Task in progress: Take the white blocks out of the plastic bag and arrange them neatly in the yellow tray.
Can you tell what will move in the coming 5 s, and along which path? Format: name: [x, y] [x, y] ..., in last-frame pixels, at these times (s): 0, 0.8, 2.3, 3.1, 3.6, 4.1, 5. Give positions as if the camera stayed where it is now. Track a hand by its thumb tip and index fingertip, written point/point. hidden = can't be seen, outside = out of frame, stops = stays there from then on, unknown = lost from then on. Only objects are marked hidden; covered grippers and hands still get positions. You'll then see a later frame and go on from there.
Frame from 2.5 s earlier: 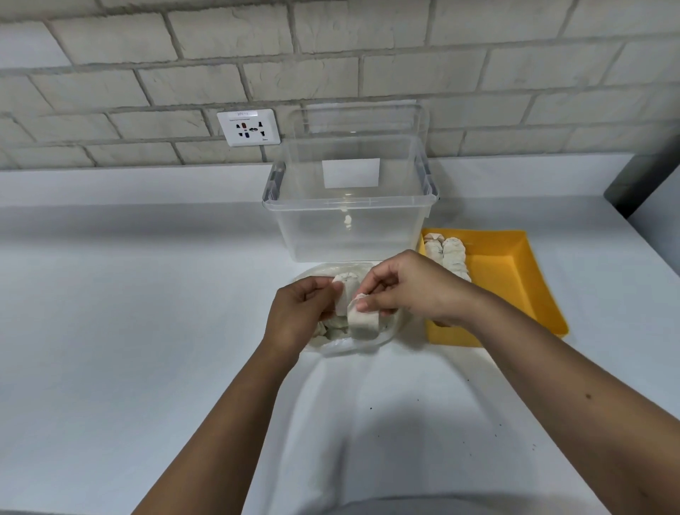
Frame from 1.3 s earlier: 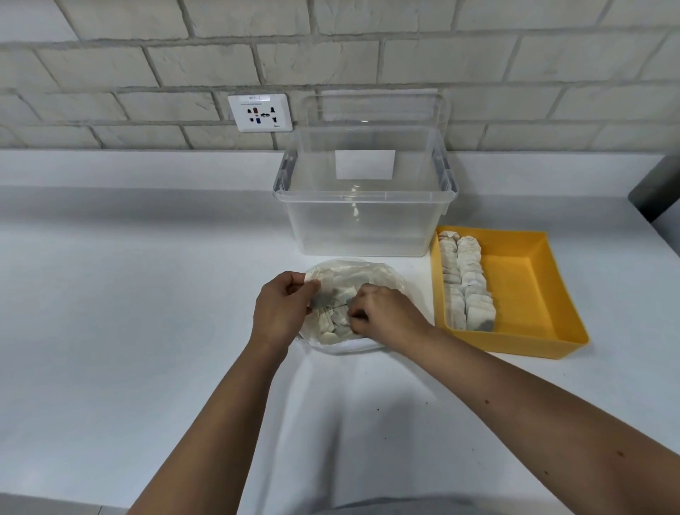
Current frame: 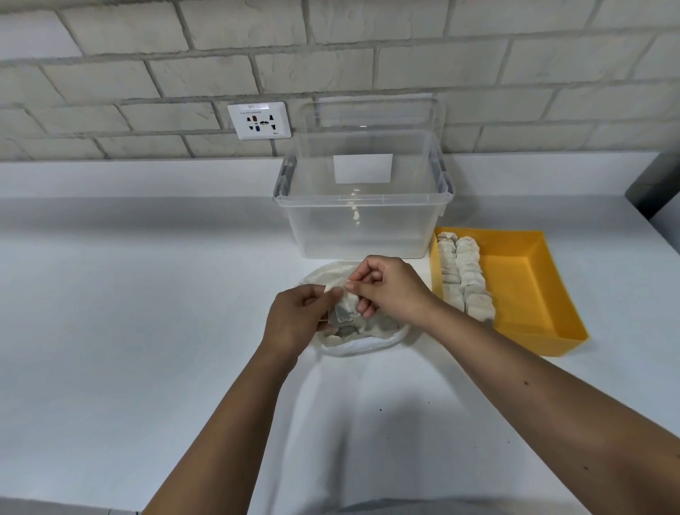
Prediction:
white tea bag: [344, 306] [326, 299] hidden hidden [434, 283] [427, 288] [479, 282]
white tea bag: hidden [346, 316] [488, 253] [500, 315] hidden hidden hidden
white tea bag: hidden hidden [445, 304] [464, 291] [506, 307] [487, 316] [484, 312]
left hand: [338, 287]/[336, 304] [318, 288]/[317, 300] [439, 289]/[430, 298] [453, 279]/[445, 284] [427, 273]/[427, 284] [418, 276]/[417, 285] [465, 272]/[465, 277]
right hand: [349, 283]/[355, 284] [347, 323]/[353, 324] [503, 233]/[492, 216] [474, 281]/[466, 270] [502, 291]/[499, 288] [490, 315]/[488, 302] [488, 268]/[491, 264]

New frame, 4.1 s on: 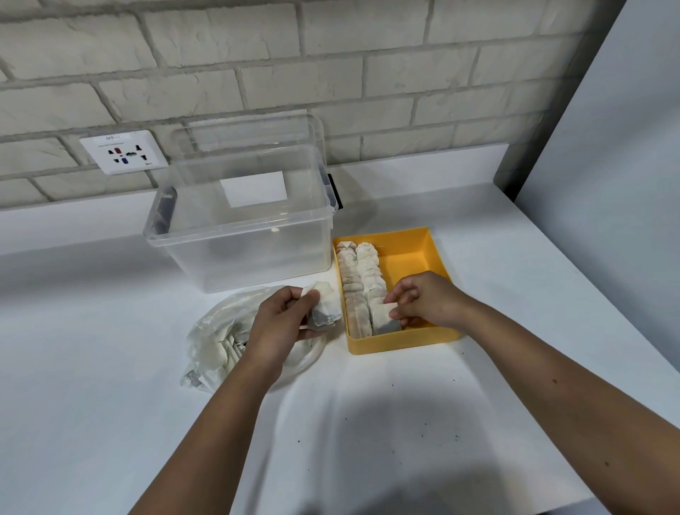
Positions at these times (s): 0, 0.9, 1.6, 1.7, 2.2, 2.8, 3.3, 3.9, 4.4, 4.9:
white tea bag: hidden hidden hidden hidden hidden hidden hidden [363, 273] [396, 261] [388, 265]
white tea bag: hidden hidden [353, 280] [354, 280] [355, 281] [368, 275] [392, 261] hidden hidden hidden
white tea bag: [324, 305] [367, 290] [391, 256] [395, 259] [387, 255] [386, 244] hidden hidden hidden hidden
left hand: [314, 294]/[315, 303] [354, 282]/[356, 287] [347, 268]/[349, 273] [347, 268]/[349, 274] [348, 269]/[350, 278] [363, 266]/[360, 272] [352, 273]/[356, 275] [355, 268]/[355, 271] [344, 280]/[350, 254] [336, 280]/[340, 264]
right hand: [390, 316]/[388, 304] [373, 276]/[375, 271] [400, 245]/[401, 247] [403, 247]/[405, 250] [398, 243]/[396, 244] [373, 270]/[378, 273] [398, 254]/[399, 259] [387, 248]/[386, 249] [401, 261]/[405, 263] [395, 263]/[398, 264]

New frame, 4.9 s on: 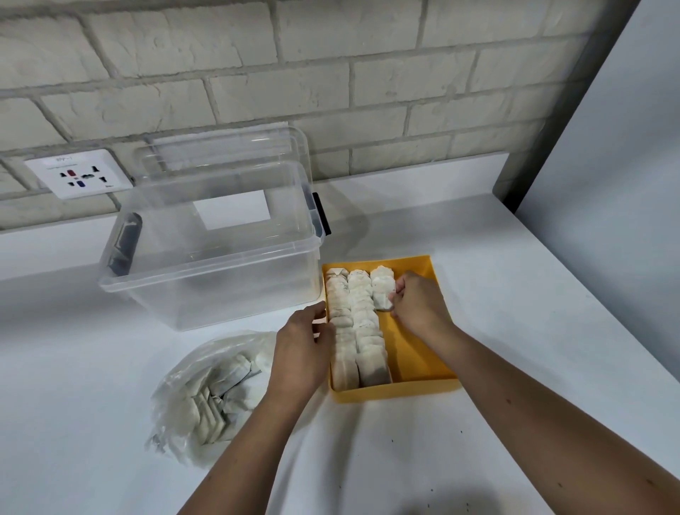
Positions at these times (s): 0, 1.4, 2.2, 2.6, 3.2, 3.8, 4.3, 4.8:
white tea bag: hidden [209, 407] [210, 412] [164, 396] [175, 392] hidden hidden hidden
white tea bag: hidden hidden hidden [220, 398] [221, 380] [167, 403] [167, 424] hidden
white tea bag: hidden hidden hidden hidden hidden [215, 420] [217, 406] [197, 402]
left hand: [325, 318]/[329, 298] [178, 442]/[173, 389] [202, 413]/[199, 398] [147, 398]/[152, 399] [153, 398]/[165, 388] [143, 398]/[165, 401] [145, 413]/[160, 413] [173, 400]/[196, 399]
right hand: [390, 291]/[394, 292] [199, 429]/[217, 399] [214, 398]/[216, 392] [225, 420]/[232, 398] [233, 371]/[233, 377] [226, 376]/[222, 380] [234, 399]/[242, 398] [216, 404]/[217, 404]

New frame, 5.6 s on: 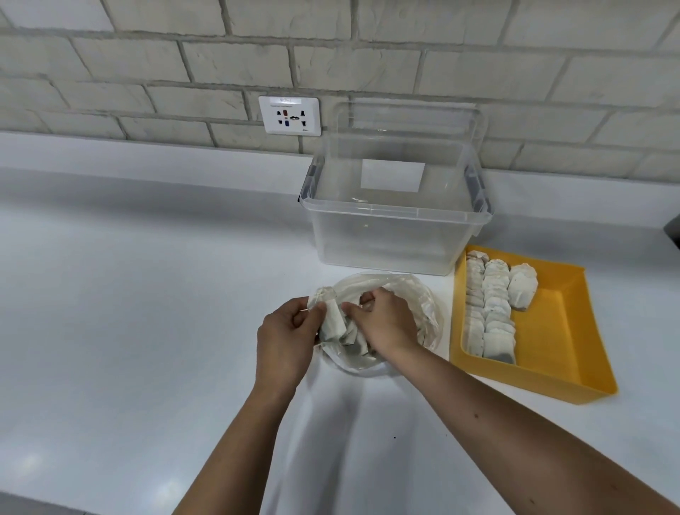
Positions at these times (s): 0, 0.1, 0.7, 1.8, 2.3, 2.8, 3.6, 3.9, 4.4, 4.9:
white tea bag: [329, 315] [329, 316] [410, 303] [495, 324] [493, 315] [531, 328] [546, 304] [571, 304] [524, 302] hidden
white tea bag: [354, 324] [351, 314] [483, 299] [524, 289] [523, 294] [523, 294] [523, 294] [523, 294] hidden hidden
left hand: [324, 301]/[331, 301] [321, 303]/[329, 304] [398, 285]/[407, 291] [488, 311]/[493, 314] [488, 304]/[488, 306] [527, 307]/[522, 308] [532, 298]/[525, 301] [508, 299]/[507, 301] [503, 301]/[501, 304] [515, 306]/[500, 304]
right hand: [344, 300]/[359, 300] [349, 300]/[358, 298] [489, 283]/[488, 285] [523, 288]/[529, 289] [533, 278]/[546, 275] [526, 319]/[536, 301] [549, 286]/[551, 288] [572, 286]/[573, 288] [533, 288]/[533, 286] [523, 292]/[526, 293]

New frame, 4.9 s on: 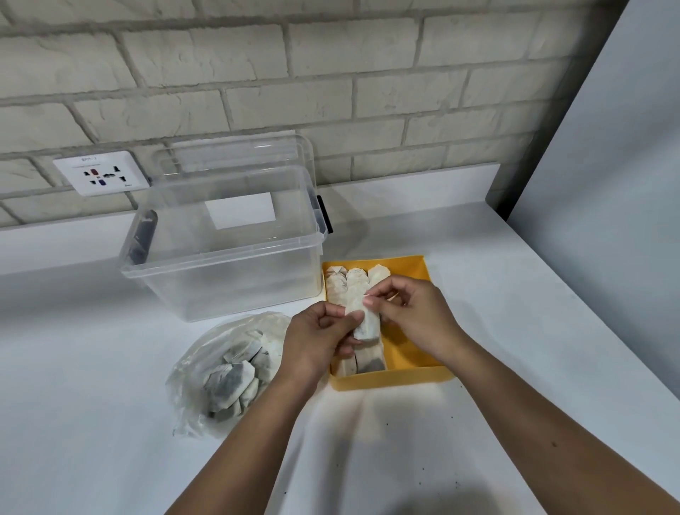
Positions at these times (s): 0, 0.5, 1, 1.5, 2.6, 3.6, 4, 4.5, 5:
white tea bag: hidden [348, 318] [350, 313] [390, 301] [384, 323] stops
white tea bag: [364, 319] [395, 324] [386, 312] hidden hidden hidden hidden hidden hidden
white tea bag: [233, 384] [233, 384] [233, 384] [233, 384] [233, 384] [191, 371] [197, 382] [224, 377] [224, 375]
white tea bag: hidden hidden hidden hidden hidden [240, 392] [258, 376] [243, 362] [227, 369]
left hand: [362, 315]/[351, 317] [340, 309]/[340, 315] [341, 306]/[342, 311] [329, 314]/[323, 297] [224, 373]/[233, 361] [189, 368]/[188, 367] [185, 370]/[188, 368] [209, 367]/[221, 372] [204, 367]/[225, 363]
right hand: [364, 300]/[368, 300] [394, 306]/[398, 306] [382, 287]/[386, 283] [396, 298]/[405, 302] [268, 378]/[259, 363] [246, 401]/[256, 396] [266, 356]/[263, 354] [245, 350]/[241, 337] [240, 385]/[231, 374]

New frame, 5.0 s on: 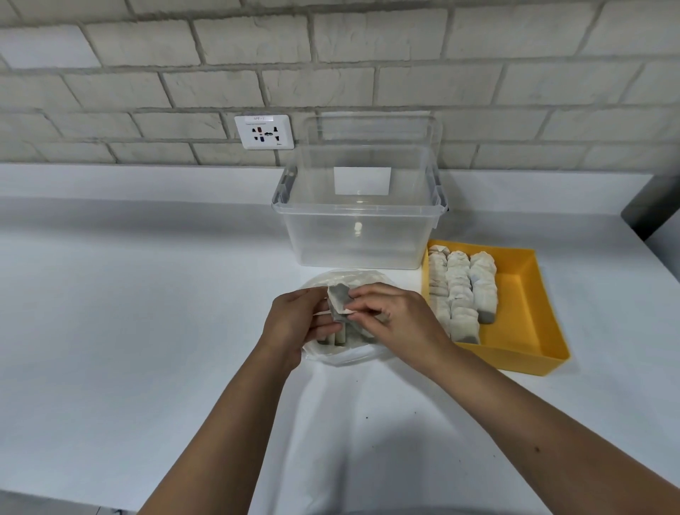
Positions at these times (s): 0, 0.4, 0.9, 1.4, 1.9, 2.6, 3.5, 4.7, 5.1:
white tea bag: [338, 305] [325, 291] [307, 293] [308, 293] hidden hidden hidden hidden hidden
white tea bag: hidden hidden hidden [364, 319] [348, 299] [301, 293] hidden hidden hidden
white tea bag: hidden hidden hidden hidden hidden [328, 327] [351, 321] [314, 302] [402, 291]
white tea bag: hidden hidden hidden hidden hidden hidden hidden [355, 305] [499, 285]
left hand: [326, 293]/[340, 296] [319, 275]/[323, 278] [297, 280]/[305, 282] [291, 279]/[300, 280] [328, 284]/[340, 288] [294, 285]/[299, 275] [334, 308]/[344, 304] [308, 294]/[314, 292] [396, 284]/[403, 284]
right hand: [353, 314]/[347, 303] [356, 302]/[353, 293] [322, 309]/[334, 314] [362, 316]/[367, 311] [350, 287]/[354, 283] [327, 323]/[335, 319] [360, 315]/[365, 315] [355, 308]/[365, 302] [502, 280]/[505, 275]

